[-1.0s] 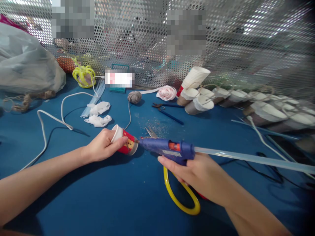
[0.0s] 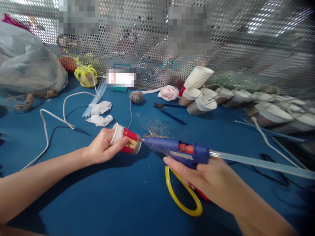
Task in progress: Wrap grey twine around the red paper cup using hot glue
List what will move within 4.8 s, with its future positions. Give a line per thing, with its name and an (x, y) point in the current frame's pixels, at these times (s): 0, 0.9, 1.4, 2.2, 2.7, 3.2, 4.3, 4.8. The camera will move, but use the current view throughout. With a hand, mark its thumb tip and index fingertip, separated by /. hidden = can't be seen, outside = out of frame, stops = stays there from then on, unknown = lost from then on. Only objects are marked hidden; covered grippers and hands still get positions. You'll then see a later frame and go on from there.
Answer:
red paper cup: (127, 140) (128, 143) (129, 145) (127, 142) (126, 141) (128, 142) (129, 144) (133, 154)
blue hot glue gun: (179, 150) (183, 149) (186, 148) (179, 157) (173, 162) hidden (186, 128) (194, 139)
left hand: (127, 139)/(119, 151) (126, 145)/(113, 156) (125, 150)/(117, 161) (128, 135)/(126, 150) (128, 133)/(127, 150) (127, 141)/(120, 156) (126, 146)/(114, 160) (131, 162)/(124, 173)
right hand: (167, 160)/(186, 182) (170, 157)/(196, 187) (172, 157)/(198, 184) (168, 166)/(173, 179) (167, 165)/(164, 172) unknown

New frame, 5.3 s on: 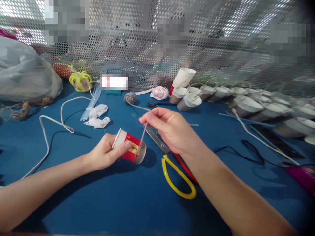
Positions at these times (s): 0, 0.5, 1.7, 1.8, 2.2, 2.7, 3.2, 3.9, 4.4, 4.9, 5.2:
red paper cup: (130, 147) (128, 148) (133, 154) (132, 154) (131, 154) (129, 148) (128, 146) (129, 148) (130, 142) (134, 141) (129, 144)
grey twine strand: (145, 127) (154, 126) (144, 127) (143, 127) (139, 128) (134, 126) (132, 127) (135, 125) (127, 119) stops
left hand: (132, 144)/(124, 157) (133, 136)/(125, 150) (132, 157)/(120, 168) (132, 157)/(119, 169) (131, 157)/(117, 169) (127, 145)/(121, 163) (125, 138)/(126, 156) (127, 144)/(125, 163) (129, 146)/(129, 155) (134, 147)/(139, 149) (133, 136)/(132, 144)
right hand: (143, 117)/(145, 120) (158, 105)/(159, 115) (141, 122)/(144, 130) (140, 123)/(143, 132) (136, 129)/(139, 136) (133, 132)/(138, 138) (132, 132)/(137, 139) (132, 133)/(137, 140) (145, 117)/(149, 128) (145, 142)/(150, 147) (145, 146)/(149, 150)

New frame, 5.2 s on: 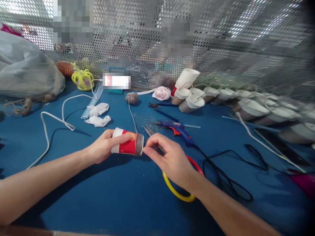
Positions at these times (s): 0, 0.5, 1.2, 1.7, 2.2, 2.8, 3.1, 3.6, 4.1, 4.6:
red paper cup: (128, 143) (130, 151) (125, 142) stops
blue hot glue gun: (177, 129) (177, 129) (174, 128) (177, 132) (168, 150) (167, 154) (167, 154) (168, 152) (168, 147) (169, 146)
left hand: (133, 135)/(131, 144) (139, 150)/(133, 158) (132, 137)/(125, 146) (131, 136)/(124, 147) (133, 136)/(131, 145) (132, 136)/(128, 145) (132, 136)/(131, 146) (133, 136)/(131, 146) (131, 139)/(129, 148) (130, 142)/(122, 152)
right hand: (145, 146)/(148, 150) (143, 148)/(127, 140) (176, 128)/(177, 126) (168, 142)/(166, 144) (161, 157)/(170, 170) (160, 160)/(164, 164) (161, 159)/(165, 164) (161, 156)/(164, 164) (163, 155)/(179, 174) (161, 153)/(182, 173)

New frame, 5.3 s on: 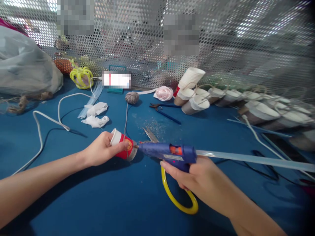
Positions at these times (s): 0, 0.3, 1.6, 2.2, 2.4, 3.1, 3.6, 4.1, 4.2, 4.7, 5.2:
red paper cup: (124, 146) (124, 146) (124, 146) (126, 146) (127, 148) (126, 147) (126, 151) (129, 156) stops
blue hot glue gun: (169, 153) (168, 151) (166, 148) (181, 123) (178, 125) (193, 136) stops
grey twine strand: (127, 118) (127, 118) (127, 118) (127, 118) (127, 118) (142, 121) (150, 125) (145, 126) (143, 126) (146, 127) (141, 128)
left hand: (129, 143)/(122, 154) (129, 143)/(121, 154) (129, 144)/(117, 155) (131, 148)/(120, 159) (131, 150)/(119, 161) (134, 147)/(124, 157) (135, 146)/(127, 153) (134, 158)/(121, 168) (133, 160)/(118, 170) (133, 158)/(119, 168) (131, 162)/(115, 171)
right hand: (162, 162)/(187, 187) (162, 160)/(178, 181) (159, 156)/(165, 170) (174, 127)/(177, 134) (177, 125)/(181, 134) (137, 118)/(137, 124) (150, 112)/(150, 121) (143, 117)/(146, 127) (141, 119)/(145, 129) (144, 118)/(148, 128) (138, 123)/(142, 133)

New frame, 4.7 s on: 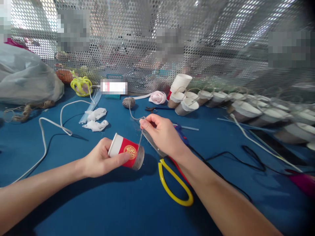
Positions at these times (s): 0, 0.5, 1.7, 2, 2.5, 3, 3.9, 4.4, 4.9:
red paper cup: (127, 153) (126, 154) (122, 146) (123, 147) (127, 141) (124, 146) stops
blue hot glue gun: (179, 132) (179, 132) (179, 132) (179, 132) (179, 132) (179, 132) (172, 129) (176, 128) (162, 143)
grey twine strand: (142, 128) (138, 129) (130, 127) (130, 126) (126, 122) stops
left hand: (131, 155)/(119, 165) (130, 159)/(116, 168) (127, 140)/(124, 149) (128, 144)/(121, 157) (130, 155)/(134, 153) (131, 146)/(130, 149) (130, 145)/(128, 151) (128, 143)/(126, 151) (129, 144)/(126, 153)
right hand: (139, 120)/(143, 129) (134, 125)/(139, 133) (129, 133)/(134, 140) (128, 131)/(135, 140) (139, 138)/(144, 144) (145, 142)/(140, 139) (175, 129)/(179, 132) (166, 137)/(168, 141) (155, 152)/(165, 161)

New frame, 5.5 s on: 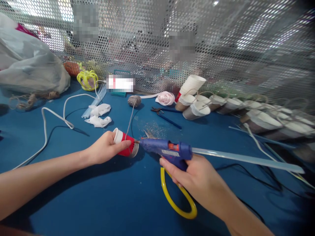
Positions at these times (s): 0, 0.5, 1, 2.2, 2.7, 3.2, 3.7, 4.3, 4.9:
blue hot glue gun: (168, 149) (169, 153) (169, 156) (169, 160) (167, 161) (169, 157) (167, 150) (168, 150) (169, 154)
right hand: (160, 158)/(162, 163) (162, 160)/(169, 172) (164, 160)/(161, 162) (166, 167)/(161, 170) (166, 166)/(164, 172) (166, 166)/(160, 164) (162, 157)/(165, 166) (162, 156)/(172, 173) (164, 163)/(162, 165)

